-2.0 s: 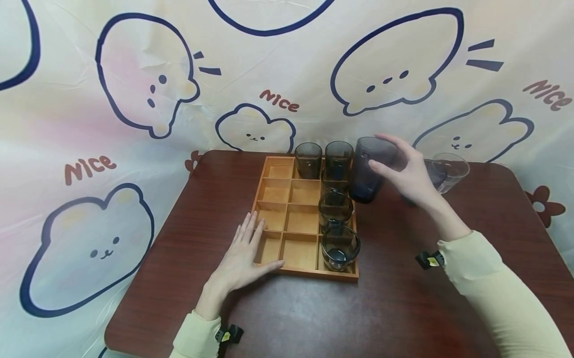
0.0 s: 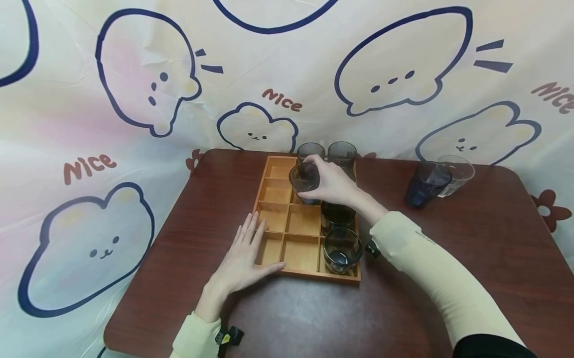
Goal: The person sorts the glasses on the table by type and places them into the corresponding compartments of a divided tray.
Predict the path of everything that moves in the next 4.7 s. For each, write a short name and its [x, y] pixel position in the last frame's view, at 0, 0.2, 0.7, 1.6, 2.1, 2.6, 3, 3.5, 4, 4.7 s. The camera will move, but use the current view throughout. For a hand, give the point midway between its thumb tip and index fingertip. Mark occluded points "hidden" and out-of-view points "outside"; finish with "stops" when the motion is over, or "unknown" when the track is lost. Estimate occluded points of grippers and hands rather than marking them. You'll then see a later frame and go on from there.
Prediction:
right hand: [296, 177] [296, 178] [295, 178] [298, 172] [338, 152] [383, 157] [422, 167] [438, 183] [430, 183] [426, 177]

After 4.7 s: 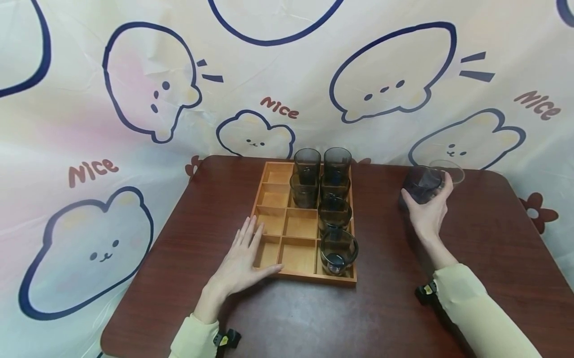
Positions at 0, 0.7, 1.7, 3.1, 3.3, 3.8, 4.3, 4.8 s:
tall dark tinted glass: [419, 188] [411, 187] [389, 173] [305, 199] [302, 202] [299, 212] stops
right hand: [418, 180] [412, 178] [392, 164] [300, 188] [296, 195] [289, 207] [290, 207] [289, 213]

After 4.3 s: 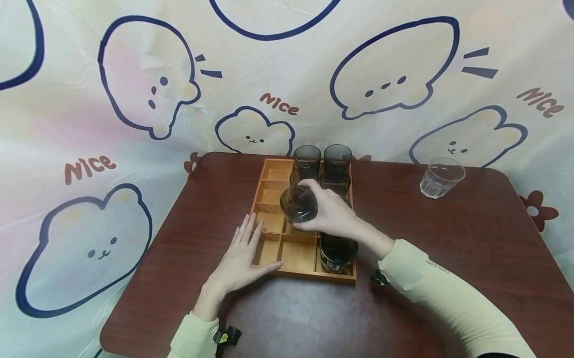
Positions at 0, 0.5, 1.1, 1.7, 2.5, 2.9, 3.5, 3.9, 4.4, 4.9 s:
right hand: [290, 204] [289, 211] [290, 211] [292, 211] [294, 209] [314, 191] [380, 164] [411, 157] [441, 158] [453, 165]

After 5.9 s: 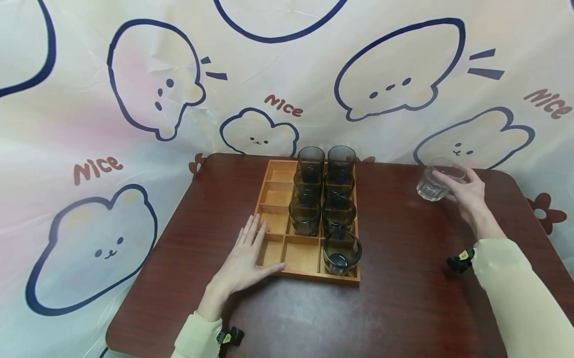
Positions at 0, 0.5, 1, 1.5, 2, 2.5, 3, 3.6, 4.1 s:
clear faceted glass: [439, 180] [418, 166] [379, 154] [337, 146] [295, 153] [283, 152] [279, 155] [279, 163] hidden
right hand: [438, 167] [419, 151] [380, 135] [334, 125] [292, 138] [280, 143] [276, 151] [275, 160] unknown

